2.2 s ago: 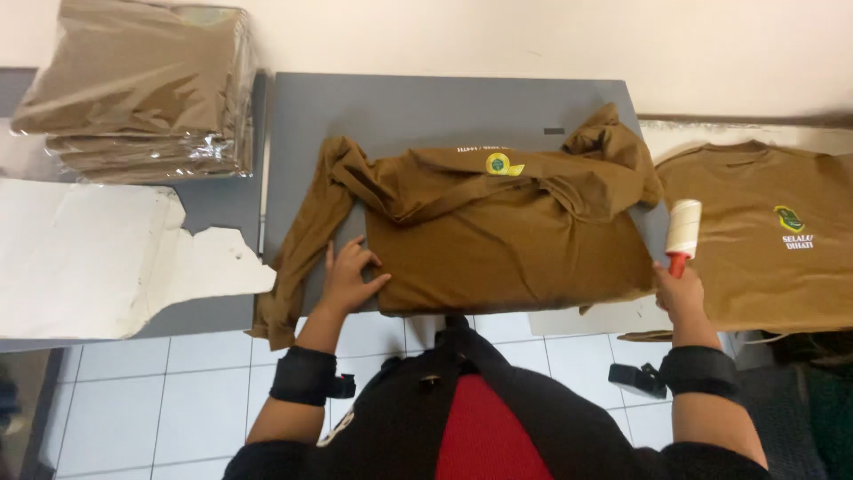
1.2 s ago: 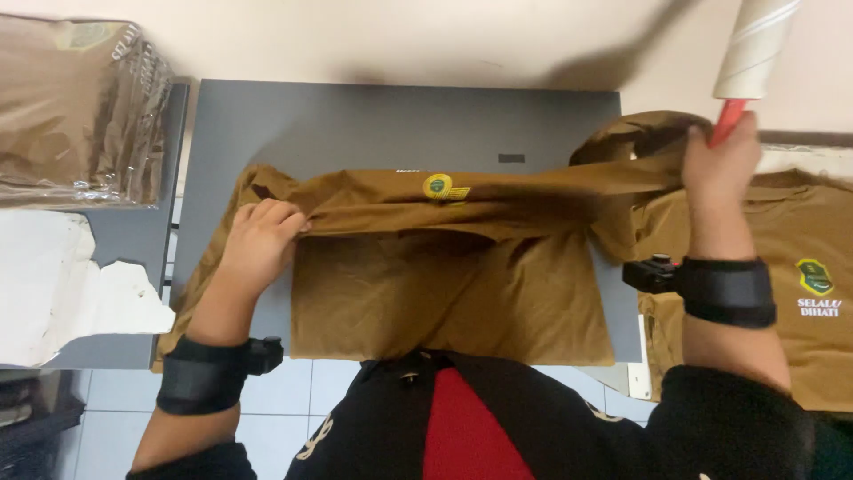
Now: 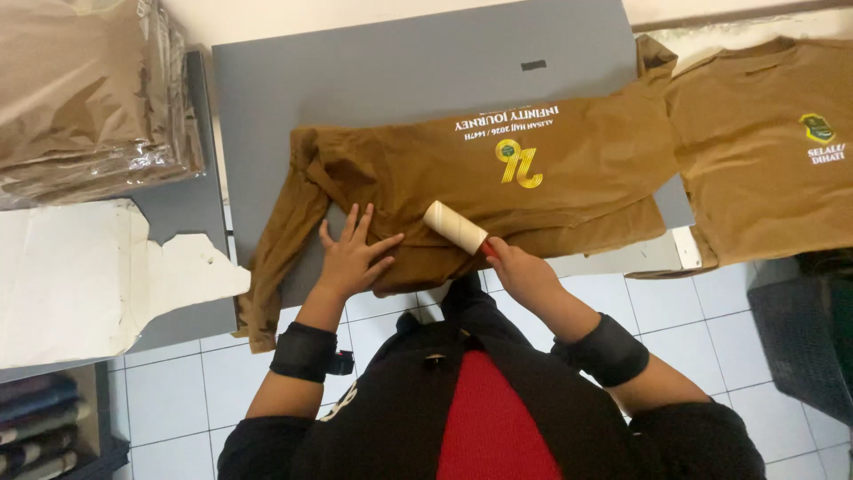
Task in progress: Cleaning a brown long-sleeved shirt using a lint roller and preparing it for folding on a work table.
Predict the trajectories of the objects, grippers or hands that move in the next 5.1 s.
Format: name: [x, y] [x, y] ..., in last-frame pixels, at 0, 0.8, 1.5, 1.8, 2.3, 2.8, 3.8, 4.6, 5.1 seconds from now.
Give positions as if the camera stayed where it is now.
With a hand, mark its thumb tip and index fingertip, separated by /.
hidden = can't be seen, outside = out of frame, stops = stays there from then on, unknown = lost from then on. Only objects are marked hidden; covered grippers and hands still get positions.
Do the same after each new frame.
lint roller with red handle: [460, 231] [479, 226] [557, 206] [555, 206] [566, 209] [659, 158] [581, 223] [511, 248] [499, 213]
brown long-sleeved shirt with Infinity Journey print: [480, 187] [466, 202] [486, 198] [483, 195] [485, 197] [490, 199] [485, 194] [490, 202] [470, 202]
left hand: [392, 261]/[400, 237] [389, 262]/[395, 240] [385, 257]/[387, 232] [385, 254]/[383, 230] [384, 252]/[379, 228] [386, 253]/[377, 225] [386, 256]/[374, 228] [391, 257]/[377, 230] [380, 260]/[380, 246]
right hand: [492, 261]/[494, 243] [495, 267]/[504, 244] [564, 247]/[572, 230] [575, 241]/[579, 222] [592, 241]/[595, 222] [664, 197]/[673, 186] [611, 253]/[611, 235] [540, 281]/[541, 260] [506, 257]/[515, 243]

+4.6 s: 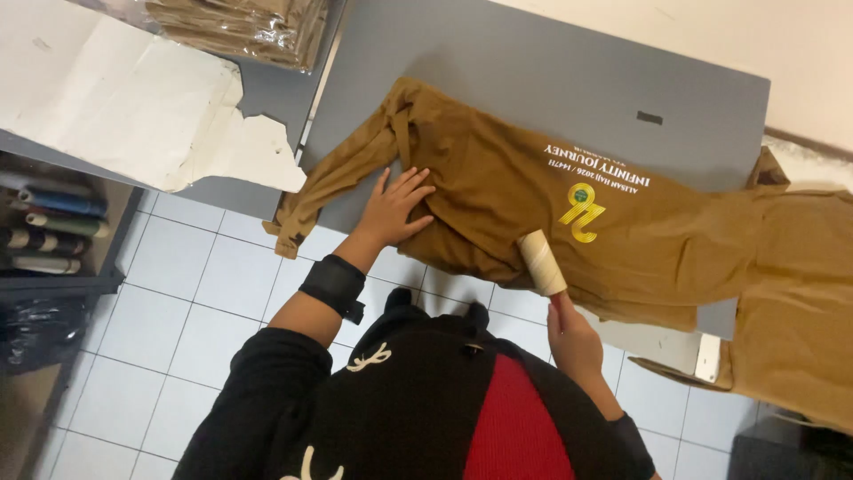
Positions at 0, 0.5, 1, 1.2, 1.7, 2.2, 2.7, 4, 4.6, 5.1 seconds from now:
lint roller with red handle: [544, 267] [549, 228] [592, 219] [515, 203] [597, 209] [449, 182] [645, 198] [750, 234] [733, 249] [697, 258]
brown long-sleeved shirt with Infinity Journey print: [546, 213] [529, 204] [520, 205] [521, 207] [516, 207] [518, 209] [527, 200] [539, 209] [522, 196] [434, 159]
left hand: [430, 220]/[430, 190] [419, 217]/[426, 204] [411, 220]/[420, 209] [410, 221]/[420, 209] [408, 221]/[417, 208] [407, 222]/[416, 208] [409, 216]/[418, 203] [418, 177]/[375, 163] [394, 124]/[375, 122] [372, 122]/[358, 87]
right hand: [556, 310]/[565, 291] [535, 272]/[550, 263] [566, 252]/[581, 251] [500, 246]/[515, 238] [566, 240]/[584, 235] [462, 223]/[475, 207] [619, 228]/[635, 226] [738, 272]/[739, 274] [715, 282]/[712, 281] [674, 294]/[687, 293]

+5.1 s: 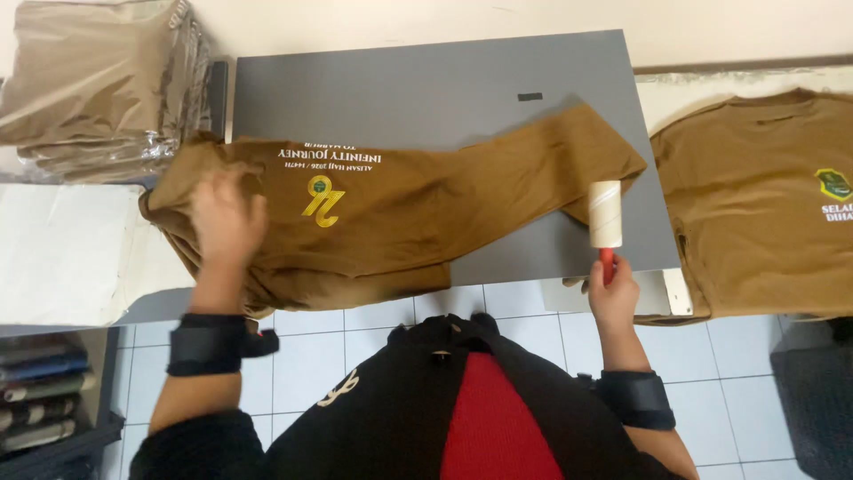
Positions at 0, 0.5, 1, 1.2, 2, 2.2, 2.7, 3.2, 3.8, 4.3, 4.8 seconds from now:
lint roller with red handle: [606, 221] [581, 172] [479, 202] [577, 175] [621, 188] [568, 196] [531, 197] [437, 223] [603, 172] [496, 170] [514, 207]
brown long-sleeved shirt with Infinity Journey print: [333, 216] [329, 215] [329, 214] [327, 215] [309, 216] [308, 211] [297, 215] [300, 215] stops
left hand: [259, 204]/[233, 179] [364, 255]/[348, 219] [365, 254]/[348, 218] [365, 256]/[348, 218] [362, 263]/[336, 218] stops
right hand: [599, 261]/[611, 256] [563, 217]/[577, 214] [500, 238]/[511, 234] [571, 214]/[586, 216] [607, 226]/[625, 229] [558, 242]/[575, 242] [529, 241]/[548, 239] [453, 262]/[468, 259] [588, 208]/[610, 210] [507, 209]/[523, 204] [522, 248]/[539, 247]

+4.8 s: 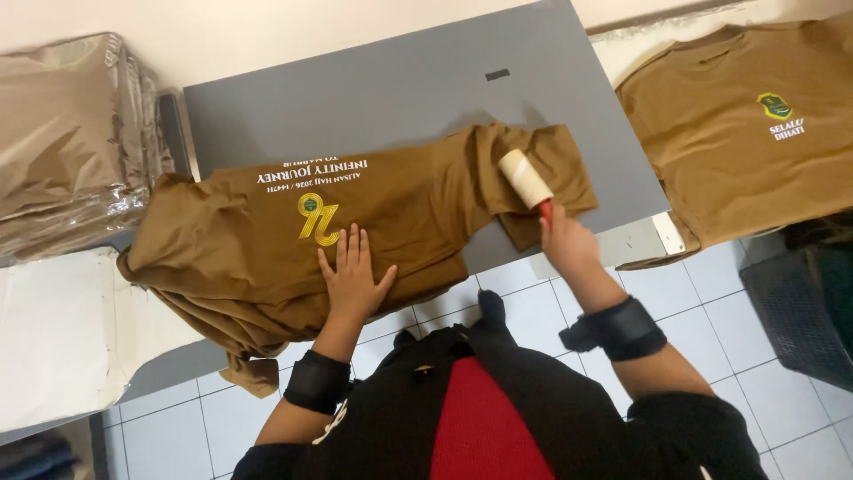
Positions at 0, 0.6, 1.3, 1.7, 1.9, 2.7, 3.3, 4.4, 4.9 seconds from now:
lint roller with red handle: [528, 183] [599, 177] [597, 191] [572, 212] [565, 214] [606, 192] [590, 188] [438, 242] [517, 183]
right hand: [544, 219]/[559, 215] [593, 218]/[609, 218] [591, 231]/[606, 232] [572, 254]/[587, 254] [566, 257]/[581, 254] [602, 231]/[615, 226] [577, 232]/[599, 227] [473, 268]/[480, 255] [528, 221]/[544, 212]

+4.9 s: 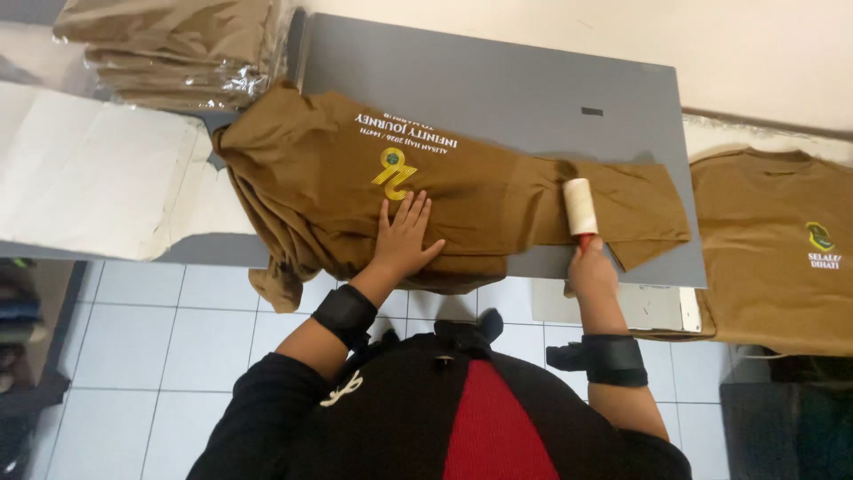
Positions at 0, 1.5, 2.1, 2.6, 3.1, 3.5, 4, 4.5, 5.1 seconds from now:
lint roller with red handle: [581, 212] [602, 215] [644, 234] [671, 249] [618, 248] [682, 259] [636, 243] [617, 241] [603, 236]
brown long-sleeved shirt with Infinity Journey print: [400, 189] [428, 187] [416, 181] [413, 182] [415, 186] stops
left hand: [442, 242]/[427, 198] [453, 238]/[444, 197] [452, 234]/[441, 193] [448, 233]/[436, 191] [447, 236]/[436, 196] [449, 235]/[438, 195] [448, 232]/[436, 192] [451, 230]/[439, 191] [455, 237]/[445, 196]
right hand: [578, 249]/[595, 247] [606, 252]/[618, 252] [631, 271]/[648, 275] [646, 281]/[665, 284] [613, 283]/[627, 287] [663, 290]/[679, 294] [633, 280]/[647, 281] [615, 276]/[628, 278] [597, 271]/[613, 272]

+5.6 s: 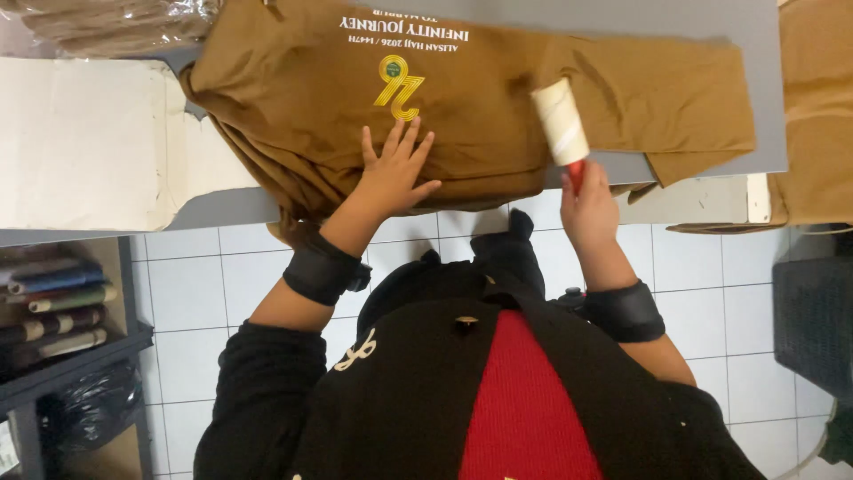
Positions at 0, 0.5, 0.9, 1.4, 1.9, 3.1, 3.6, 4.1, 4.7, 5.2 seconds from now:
lint roller with red handle: [562, 128] [491, 92] [656, 44] [714, 39] [677, 51] [529, 116] [623, 108] [571, 117] [613, 119] [648, 119]
brown long-sleeved shirt with Infinity Journey print: [407, 113] [400, 113] [422, 108] [487, 125] [511, 85] [507, 90] [509, 100] [505, 107] stops
left hand: [436, 187]/[427, 135] [387, 193]/[382, 146] [404, 189]/[403, 143] [428, 175]/[431, 135] [417, 150]/[415, 111] [418, 136]/[411, 111] [400, 128]/[399, 107] [400, 137]/[397, 104] [412, 93]/[418, 95] [398, 129]/[460, 88]
right hand: [570, 176]/[587, 168] [506, 144]/[523, 127] [640, 96]/[666, 83] [709, 81]/[731, 73] [669, 108]/[691, 107] [537, 161]/[557, 151] [601, 152]/[631, 143] [567, 161]/[589, 152] [597, 163]/[620, 158] [611, 163]/[664, 149]

